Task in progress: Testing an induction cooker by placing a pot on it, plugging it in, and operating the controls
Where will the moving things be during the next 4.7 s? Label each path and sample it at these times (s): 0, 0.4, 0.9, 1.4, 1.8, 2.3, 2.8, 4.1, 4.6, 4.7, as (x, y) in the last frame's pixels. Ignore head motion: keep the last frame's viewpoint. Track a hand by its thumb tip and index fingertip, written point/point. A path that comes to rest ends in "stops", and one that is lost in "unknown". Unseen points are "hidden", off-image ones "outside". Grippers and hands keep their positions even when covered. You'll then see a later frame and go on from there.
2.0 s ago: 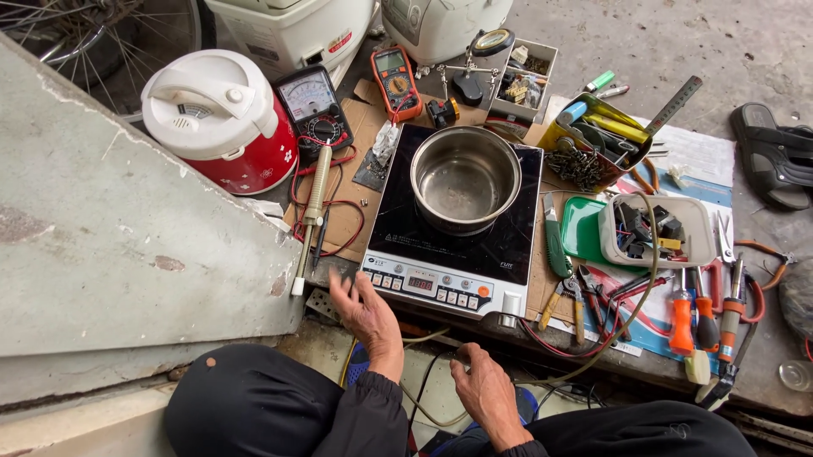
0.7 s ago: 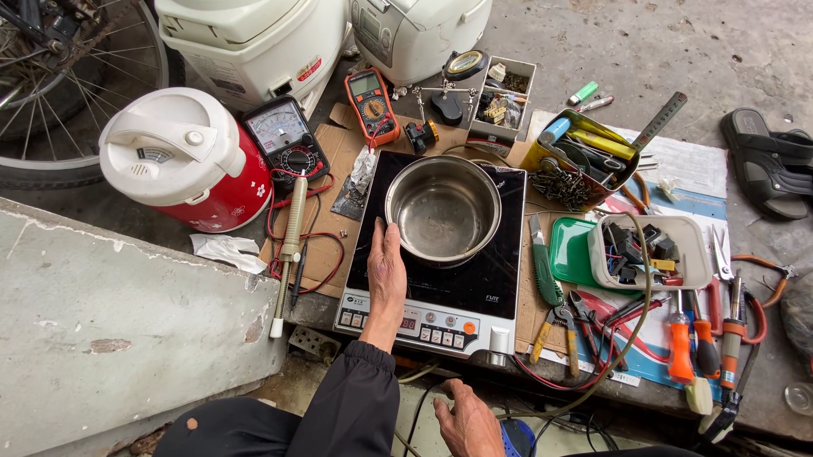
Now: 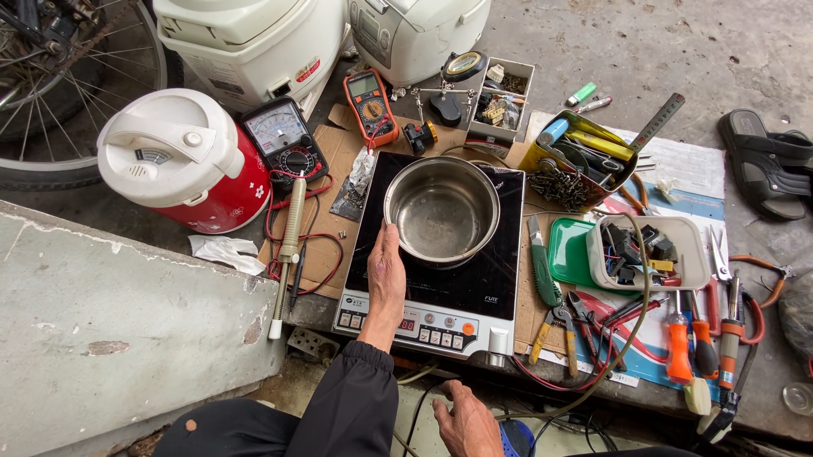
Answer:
left hand: (390, 230)/(394, 214) (389, 231)/(393, 217) (391, 233)/(394, 218) (391, 234)/(397, 219) (360, 241)/(359, 230) (361, 367)/(355, 343) (396, 362)/(362, 336) stops
right hand: (440, 404)/(448, 392) (439, 405)/(447, 394) (439, 405)/(447, 394) (441, 405)/(449, 396) (463, 378)/(474, 379) (490, 364)/(495, 366) (504, 360)/(484, 360) (506, 356)/(490, 358) (494, 361)/(505, 359) (496, 362)/(505, 358)

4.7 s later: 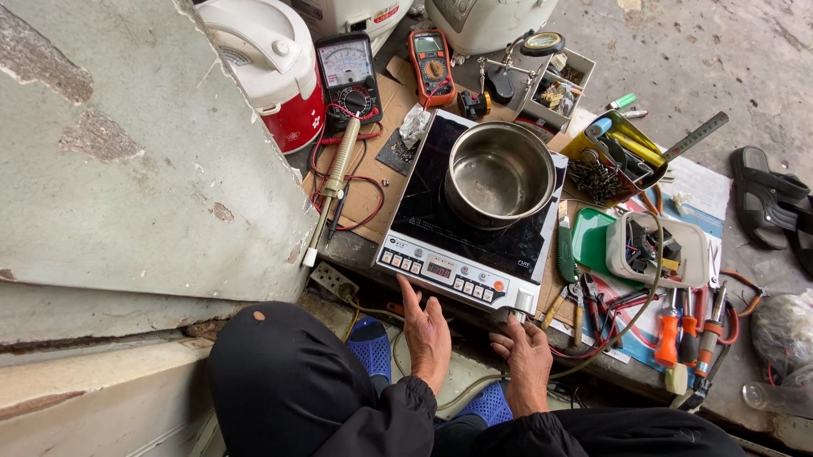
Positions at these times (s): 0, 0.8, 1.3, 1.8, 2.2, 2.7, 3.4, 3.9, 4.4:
right hand: (516, 321)/(520, 322) (526, 320)/(507, 321) (523, 322)/(524, 323) (529, 328)/(530, 322) (532, 331)/(533, 323) (531, 332)/(534, 323) (519, 328)/(525, 322) (510, 316)/(519, 320) (512, 315)/(519, 320)

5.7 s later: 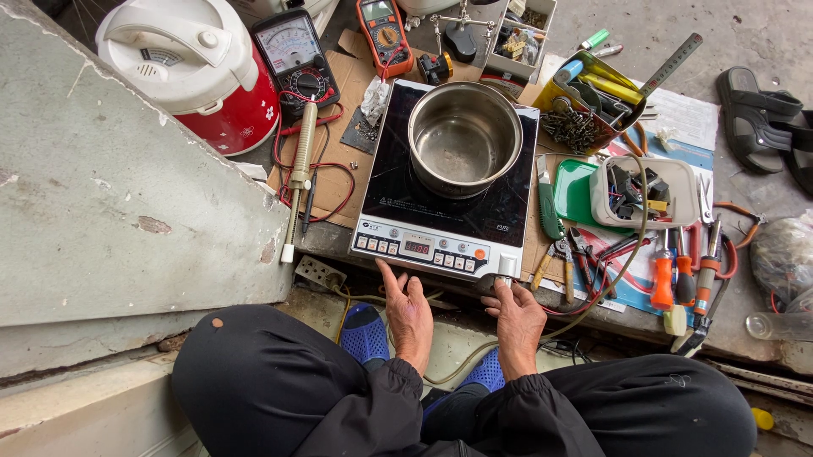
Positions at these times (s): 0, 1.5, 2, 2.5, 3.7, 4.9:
left hand: (412, 283)/(374, 258) (415, 283)/(376, 262) (414, 283)/(375, 263) (415, 284)/(374, 263) (420, 134)/(405, 130) (419, 140)/(410, 127)
right hand: (499, 282)/(510, 284) (500, 289)/(507, 290) (498, 288)/(506, 289) (499, 289)/(505, 290) (419, 309)/(413, 316) unknown

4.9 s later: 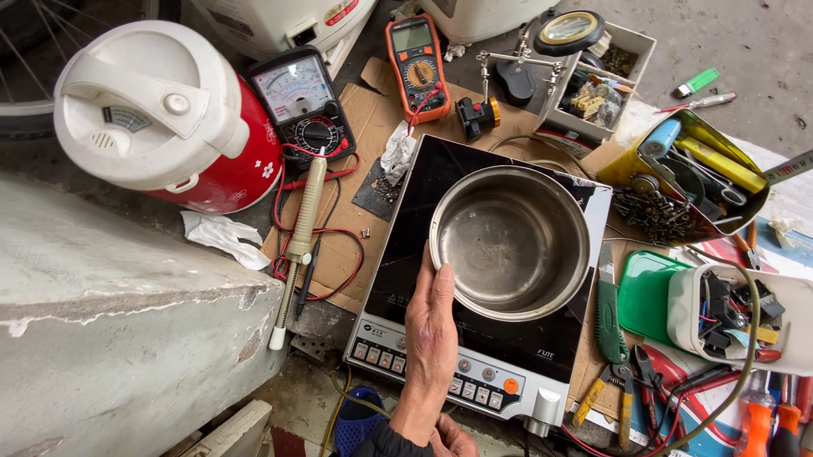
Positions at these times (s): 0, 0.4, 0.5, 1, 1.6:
left hand: (444, 275)/(438, 238) (444, 286)/(435, 247) (429, 284)/(422, 254) (273, 397)/(277, 334) (210, 456)/(249, 418)

